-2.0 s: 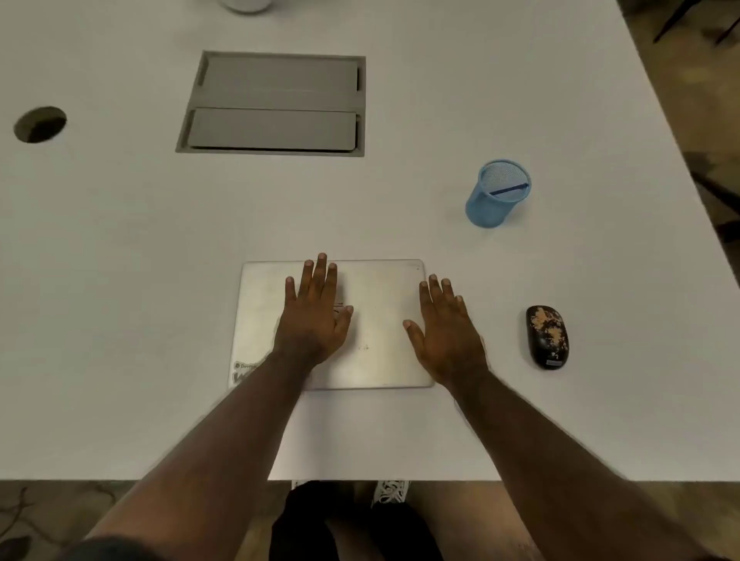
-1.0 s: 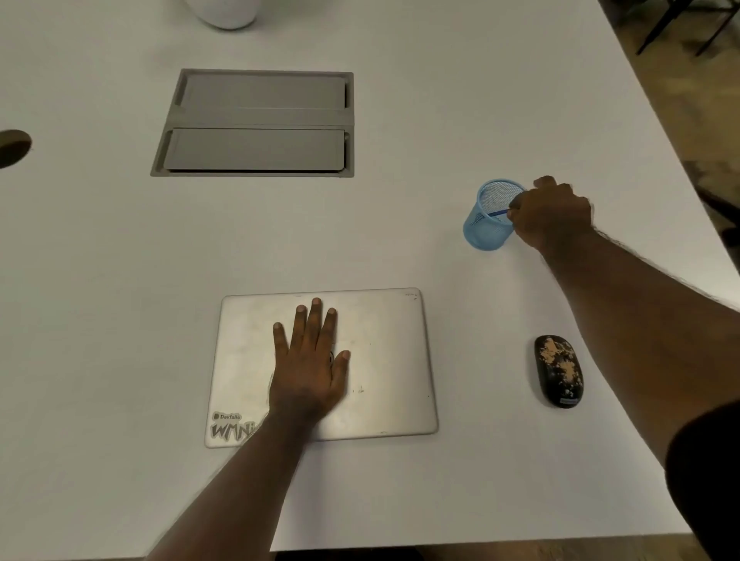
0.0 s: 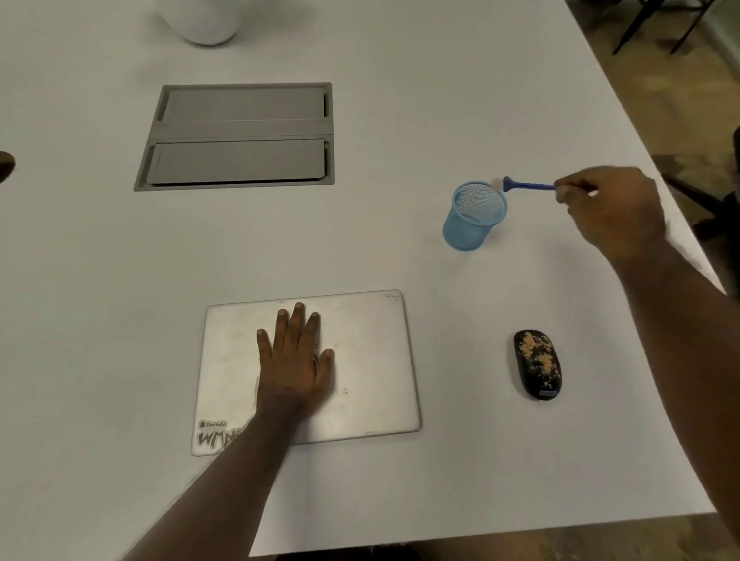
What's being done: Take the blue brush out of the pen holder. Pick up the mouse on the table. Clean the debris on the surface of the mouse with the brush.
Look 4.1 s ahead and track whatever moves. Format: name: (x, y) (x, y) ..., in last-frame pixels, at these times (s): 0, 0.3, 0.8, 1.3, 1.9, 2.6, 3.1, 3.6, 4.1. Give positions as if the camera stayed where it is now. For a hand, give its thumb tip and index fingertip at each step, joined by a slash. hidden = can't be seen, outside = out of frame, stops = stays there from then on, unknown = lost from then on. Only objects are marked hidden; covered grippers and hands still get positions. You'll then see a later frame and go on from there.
small blue brush: (530, 185) (599, 277) (581, 323) (584, 331) (619, 351) outside outside outside outside
black computer mouse: (538, 363) (538, 363) (538, 363) (539, 365) (558, 383) (601, 477) outside outside outside
left hand: (326, 353)/(313, 319) (389, 330)/(387, 300) (507, 370)/(505, 364) (523, 361)/(521, 358) (540, 385)/(553, 374) (577, 467)/(597, 465) outside outside outside
right hand: (566, 186)/(557, 187) (610, 303)/(596, 300) (580, 352)/(568, 348) (576, 359)/(568, 353) (608, 382)/(597, 375) outside/(717, 524) outside outside outside

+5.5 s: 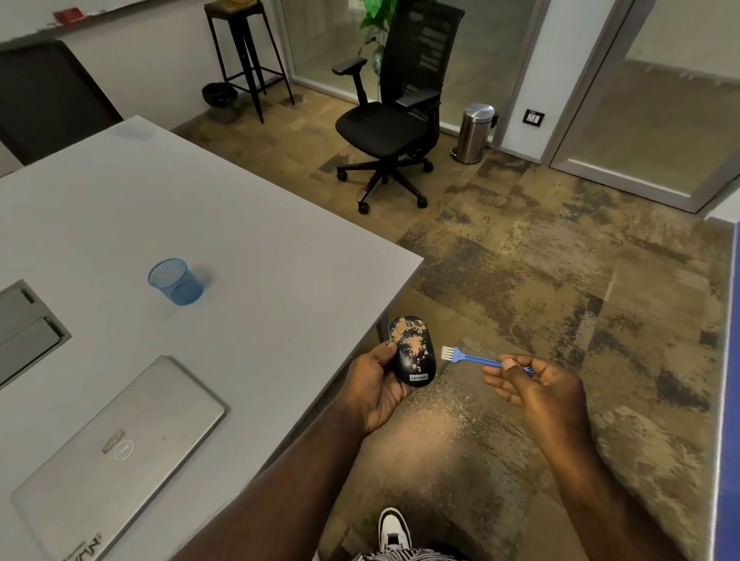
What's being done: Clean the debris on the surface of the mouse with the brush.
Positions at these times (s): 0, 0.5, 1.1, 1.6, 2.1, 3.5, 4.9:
small blue brush: (479, 360) (472, 355) (483, 360) (485, 365) (486, 357) (488, 348) (492, 345)
black computer mouse: (413, 350) (419, 353) (419, 358) (421, 359) (424, 362) (435, 370) (439, 378)
left hand: (397, 349)/(415, 344) (402, 351)/(422, 345) (402, 355)/(422, 348) (404, 357)/(422, 351) (408, 361)/(427, 354) (415, 369)/(434, 362) (420, 377)/(441, 370)
right hand: (506, 362)/(497, 357) (500, 356)/(491, 350) (510, 361)/(502, 356) (511, 362)/(504, 361) (512, 355)/(504, 353) (514, 345)/(506, 343) (517, 339)/(506, 338)

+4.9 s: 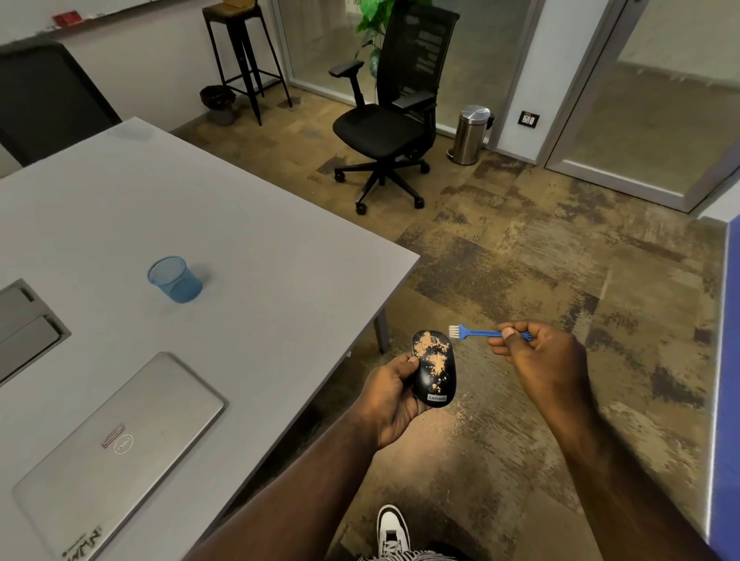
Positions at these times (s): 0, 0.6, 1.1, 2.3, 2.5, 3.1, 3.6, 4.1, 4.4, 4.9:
small blue brush: (484, 334) (487, 341) (480, 340) (493, 348) (480, 362) (486, 358) (502, 358) (486, 358) (495, 342) (486, 341)
black computer mouse: (434, 368) (433, 366) (432, 365) (430, 361) (429, 355) (426, 353) (428, 353) (432, 355) (434, 358) (438, 362)
left hand: (415, 367)/(436, 360) (413, 364)/(433, 359) (412, 362)/(433, 357) (410, 359)/(427, 356) (410, 354)/(431, 350) (409, 351)/(426, 348) (411, 351)/(428, 346) (415, 354)/(433, 348) (417, 357)/(433, 351) (419, 360)/(436, 354)
right hand: (508, 328)/(498, 327) (508, 334)/(499, 332) (506, 332)/(497, 332) (516, 340)/(506, 336) (505, 351)/(496, 350) (513, 352)/(500, 349) (528, 358)/(518, 352) (514, 356)/(502, 352) (522, 338)/(511, 335) (511, 334)/(501, 331)

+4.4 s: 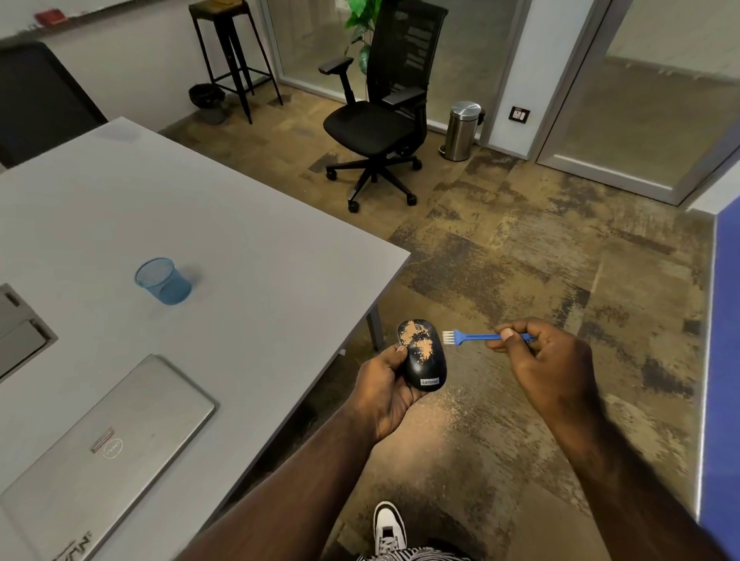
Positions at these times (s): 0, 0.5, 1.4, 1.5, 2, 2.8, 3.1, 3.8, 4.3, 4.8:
small blue brush: (481, 338) (472, 337) (478, 321) (471, 328) (479, 321) (484, 338) (478, 341) (486, 346) (487, 342) (490, 339)
black computer mouse: (422, 355) (427, 359) (435, 364) (436, 364) (438, 367) (436, 363) (434, 362) (432, 364) stops
left hand: (405, 355)/(421, 348) (407, 358)/(424, 351) (415, 364)/(432, 357) (415, 364)/(434, 357) (417, 364)/(434, 358) (414, 361)/(432, 353) (414, 360)/(433, 354) (411, 363)/(428, 356) (414, 366)/(430, 359) (414, 368)/(430, 363)
right hand: (507, 334)/(497, 330) (497, 330)/(487, 326) (500, 313)/(491, 311) (495, 318)/(485, 316) (501, 315)/(492, 310) (509, 331)/(498, 328) (505, 332)/(492, 329) (511, 340)/(498, 335) (512, 338)/(502, 332) (516, 336)/(505, 332)

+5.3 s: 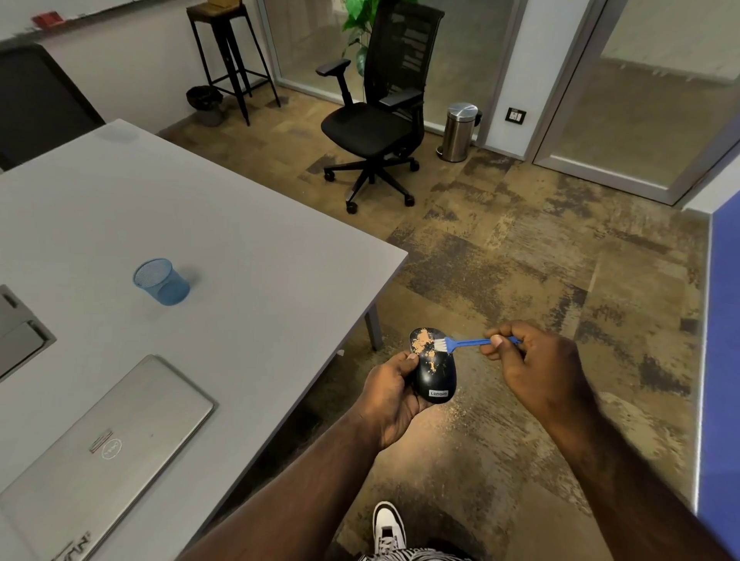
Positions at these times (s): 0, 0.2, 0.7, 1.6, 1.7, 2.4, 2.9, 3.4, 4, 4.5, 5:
small blue brush: (471, 342) (475, 332) (485, 334) (491, 344) (492, 340) (483, 351) (487, 330) (472, 324) (485, 324) (470, 335) (477, 325)
black computer mouse: (434, 365) (435, 367) (435, 368) (432, 363) (432, 364) (431, 361) (439, 370) (443, 373) (449, 379) (451, 384) (453, 386)
left hand: (413, 365)/(430, 359) (416, 365)/(435, 360) (415, 367)/(433, 361) (412, 362)/(432, 356) (412, 362)/(429, 357) (411, 361)/(430, 355) (419, 368)/(438, 362) (424, 367)/(445, 363) (432, 375)/(452, 369) stops
right hand: (498, 336)/(484, 333) (502, 328)/(490, 325) (507, 329)/(497, 323) (514, 339)/(502, 334) (519, 334)/(509, 329) (512, 344)/(501, 338) (510, 325)/(498, 322) (497, 316)/(485, 312) (505, 317)/(494, 315) (491, 321)/(482, 320) (499, 316)/(490, 314)

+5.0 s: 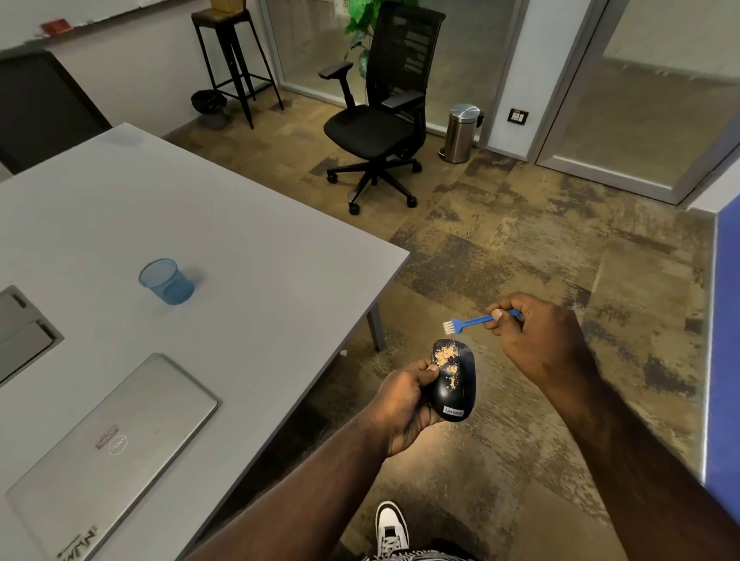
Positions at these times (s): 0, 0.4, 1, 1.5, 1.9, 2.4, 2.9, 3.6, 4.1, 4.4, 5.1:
small blue brush: (476, 320) (468, 327) (493, 326) (477, 332) (482, 323) (472, 330) (477, 322) (475, 327) (486, 321) (477, 353) (493, 341)
black computer mouse: (452, 381) (452, 380) (445, 376) (446, 374) (447, 376) (449, 375) (448, 376) (447, 372) (442, 367) (438, 366) (444, 369)
left hand: (434, 374)/(455, 368) (433, 374)/(453, 368) (426, 371)/(448, 366) (426, 370)/(447, 364) (428, 371)/(448, 366) (430, 370)/(451, 364) (430, 371)/(450, 365) (429, 368)/(450, 362) (429, 359)/(455, 359) (417, 350)/(455, 358) (423, 352)/(463, 364)
right hand: (497, 311)/(489, 310) (490, 316)/(480, 315) (516, 316)/(507, 314) (501, 321)/(491, 319) (502, 314)/(492, 314) (495, 317)/(486, 317) (500, 311)/(491, 311) (498, 315)/(489, 314) (515, 310)/(503, 303) (507, 344)/(496, 338) (521, 341)/(509, 332)

